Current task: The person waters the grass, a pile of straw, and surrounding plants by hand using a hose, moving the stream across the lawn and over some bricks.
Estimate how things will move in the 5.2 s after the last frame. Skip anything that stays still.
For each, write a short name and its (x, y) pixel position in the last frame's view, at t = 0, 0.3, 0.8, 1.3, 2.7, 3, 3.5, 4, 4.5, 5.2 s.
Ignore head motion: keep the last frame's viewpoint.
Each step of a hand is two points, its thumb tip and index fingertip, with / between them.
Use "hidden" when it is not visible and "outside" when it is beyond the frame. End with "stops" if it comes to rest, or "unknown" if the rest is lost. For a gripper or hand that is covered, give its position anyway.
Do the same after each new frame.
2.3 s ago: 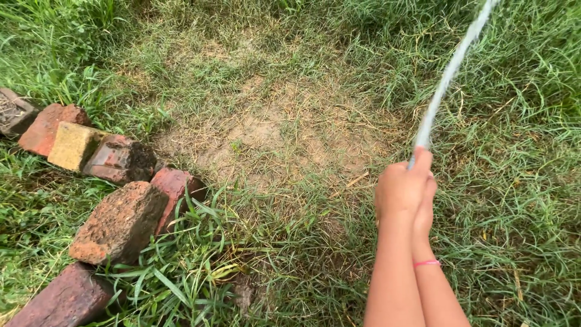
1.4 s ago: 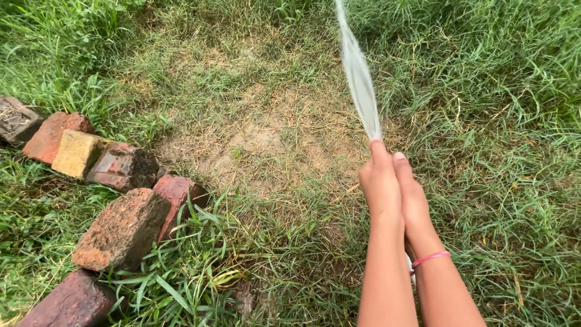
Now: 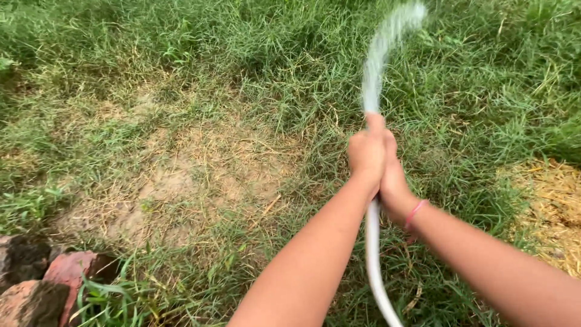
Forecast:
white garden hose: (372, 245) (366, 247) (379, 242) (353, 253) (379, 246) (371, 250) (407, 250) (411, 246) (382, 251) (402, 249)
left hand: (374, 114)/(390, 141) (395, 121)/(395, 146) (370, 107)/(383, 138) (401, 141)/(389, 169) (396, 111)/(395, 143) (406, 125)/(399, 153) (392, 104)/(399, 136) (385, 98)/(397, 131) (414, 127)/(404, 154) (385, 106)/(393, 141)
right hand: (401, 134)/(368, 146) (394, 136)/(363, 151) (391, 130)/(362, 161) (398, 169)/(372, 183) (402, 139)/(362, 159) (405, 150)/(367, 165) (402, 129)/(369, 161) (400, 124)/(370, 155) (411, 153)/(373, 163) (397, 132)/(364, 159)

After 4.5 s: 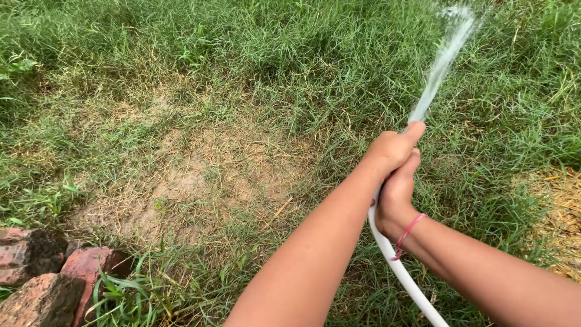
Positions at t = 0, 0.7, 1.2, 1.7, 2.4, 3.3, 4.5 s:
white garden hose: (386, 249) (406, 247) (406, 254) (400, 245) (390, 160) hidden outside
left hand: (422, 125)/(411, 152) (394, 103)/(400, 139) (393, 104)/(398, 140) (407, 105)/(410, 154) outside/(390, 60) outside outside
right hand: (419, 150)/(379, 160) (405, 129)/(371, 155) (405, 132)/(371, 159) (421, 142)/(386, 161) (414, 66)/(373, 86) outside outside

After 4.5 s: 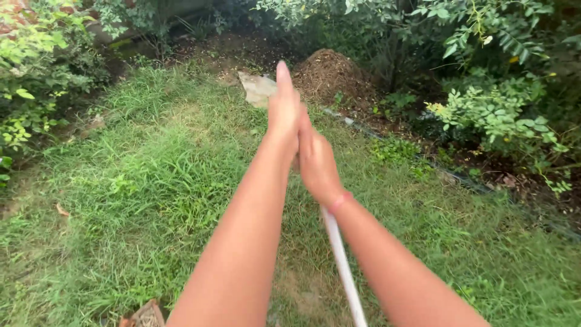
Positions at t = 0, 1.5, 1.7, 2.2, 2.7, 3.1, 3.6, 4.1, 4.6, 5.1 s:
white garden hose: (338, 250) (431, 279) (443, 280) (441, 295) (442, 298) (438, 298) (424, 296) (430, 309) (437, 312) (414, 294)
left hand: (279, 64)/(291, 100) (454, 212)/(453, 226) (444, 213)/(450, 237) (448, 230)/(448, 253) (446, 243)/(449, 262) (448, 239)/(455, 257) (431, 242)/(434, 261) (431, 251)/(434, 263) (435, 253)/(439, 269) (391, 228)/(401, 241)
right hand: (303, 122)/(292, 113) (468, 217)/(442, 219) (471, 213)/(453, 238) (470, 226)/(457, 247) (456, 233)/(446, 254) (467, 234)/(451, 251) (454, 233)/(439, 250) (450, 237)/(440, 259) (449, 240)/(441, 263) (391, 216)/(385, 236)

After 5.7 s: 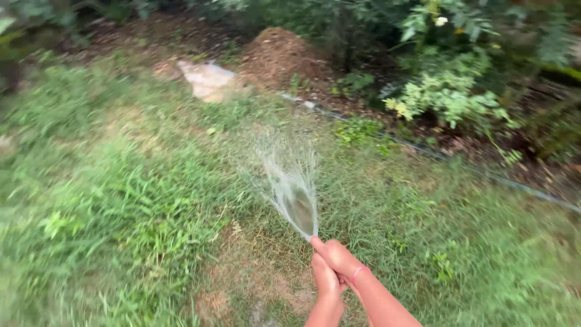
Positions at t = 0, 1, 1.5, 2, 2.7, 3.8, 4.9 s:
white garden hose: (346, 282) outside outside outside outside (199, 280) outside
left hand: (317, 247)/(332, 257) (292, 326)/(307, 320) (264, 308)/(276, 300) (287, 253)/(293, 248) (223, 307)/(236, 297) (189, 291)/(195, 291) outside
right hand: (313, 238)/(317, 262) (293, 306)/outside (266, 288)/(274, 313) (297, 235)/(291, 257) (228, 284)/(227, 312) (201, 267)/(196, 288) (160, 314)/outside

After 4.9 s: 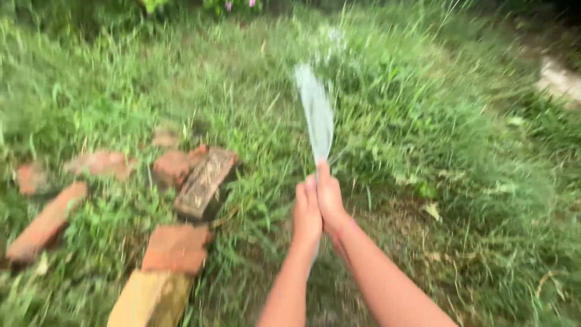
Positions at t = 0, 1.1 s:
white garden hose: (315, 252) (332, 236)
left hand: (308, 181)/(316, 182) (340, 159)/(345, 161)
right hand: (323, 163)/(312, 186) (357, 144)/(342, 161)

